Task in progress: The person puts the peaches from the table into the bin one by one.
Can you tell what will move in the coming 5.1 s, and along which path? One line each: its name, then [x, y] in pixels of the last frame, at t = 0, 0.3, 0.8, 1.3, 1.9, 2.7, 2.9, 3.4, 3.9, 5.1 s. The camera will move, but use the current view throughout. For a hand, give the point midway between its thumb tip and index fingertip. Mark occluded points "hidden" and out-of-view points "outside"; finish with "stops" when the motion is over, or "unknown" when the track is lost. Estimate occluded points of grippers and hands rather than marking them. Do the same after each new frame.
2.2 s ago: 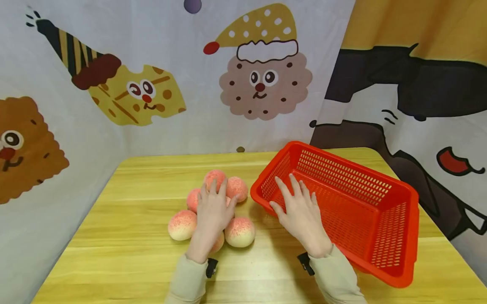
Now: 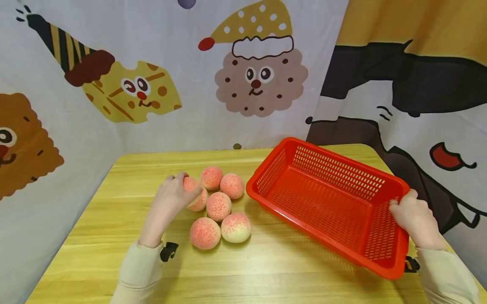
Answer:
pink and cream peach: [188, 190] [222, 163] [280, 151] [297, 161] [299, 172] [295, 170] stops
pink peach: [197, 199] [197, 199] [197, 199] [197, 199] [197, 199] [197, 199] [197, 199] [197, 199] [197, 199] [197, 189]
left hand: [195, 182] [231, 159] [290, 146] [308, 156] [309, 168] [306, 157] [304, 152] [269, 160] [213, 185] [204, 175]

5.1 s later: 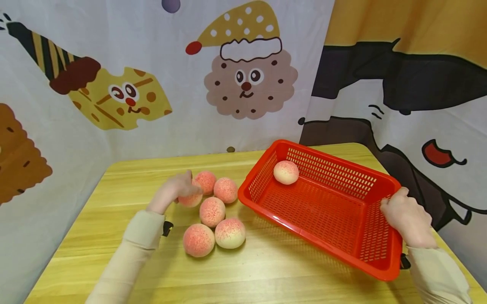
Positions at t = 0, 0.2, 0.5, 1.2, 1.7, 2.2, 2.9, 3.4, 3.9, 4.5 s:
pink peach: [189, 195] [193, 186] [212, 172] [273, 158] [307, 168] [312, 179] [311, 182] stops
left hand: [196, 180] [201, 173] [221, 164] [284, 153] [319, 166] [325, 181] [324, 179] [316, 168] [264, 163] [215, 176]

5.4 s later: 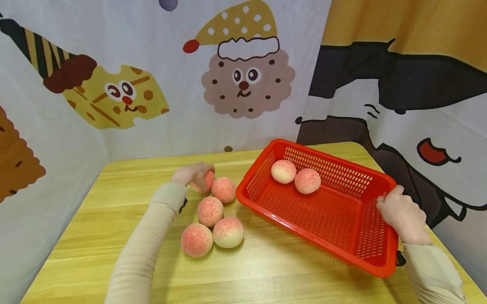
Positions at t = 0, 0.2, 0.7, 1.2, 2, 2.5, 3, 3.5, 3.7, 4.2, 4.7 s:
pink peach: [202, 180] [204, 175] [221, 161] [260, 156] [323, 174] [336, 185] [335, 190] [334, 192] stops
left hand: [209, 182] [210, 177] [229, 165] [267, 159] [333, 177] [347, 186] [346, 192] [346, 195] [344, 194] [342, 185] [325, 167]

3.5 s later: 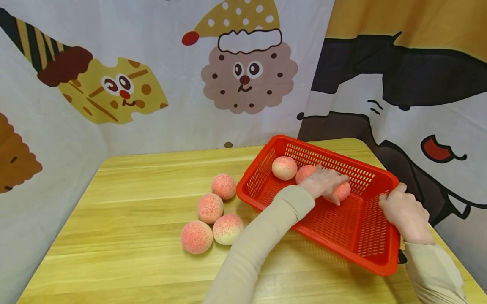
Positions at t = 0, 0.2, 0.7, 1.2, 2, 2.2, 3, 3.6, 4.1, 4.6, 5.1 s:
pink peach: [224, 187] [224, 187] [224, 187] [224, 187] [224, 187] [224, 187] [224, 185] [232, 158] [268, 172] [275, 188] [272, 190]
left hand: [348, 193] [346, 192] [345, 183] [328, 165] [251, 167] [239, 174] [232, 183] [242, 159] [276, 174] [283, 189] [282, 190]

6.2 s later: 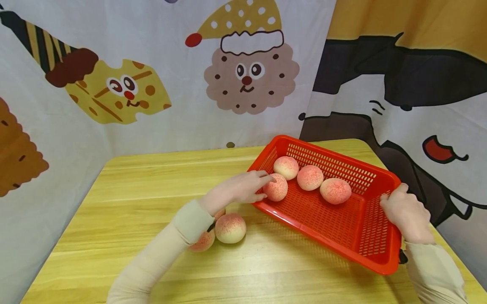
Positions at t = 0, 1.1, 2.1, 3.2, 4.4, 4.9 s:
pink and cream peach: [231, 228] [231, 229] [236, 231] [284, 203] [305, 201] [301, 201]
left hand: [273, 189] [241, 229] [242, 238] [292, 207] [314, 203] [311, 204]

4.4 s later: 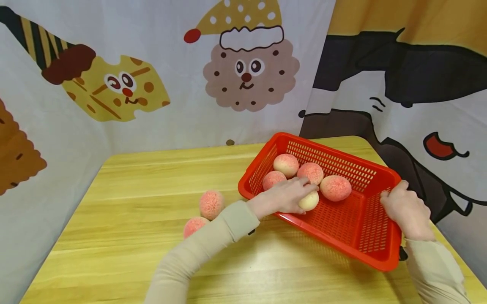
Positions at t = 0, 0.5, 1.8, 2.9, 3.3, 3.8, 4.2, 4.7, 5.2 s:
speckled pink peach: [212, 205] [212, 205] [212, 205] [212, 205] [214, 205] [214, 206] [217, 206] [223, 191] [263, 186]
left hand: [314, 200] [311, 201] [309, 194] [236, 191] [224, 205] [222, 208] [227, 205] [234, 195] [273, 187]

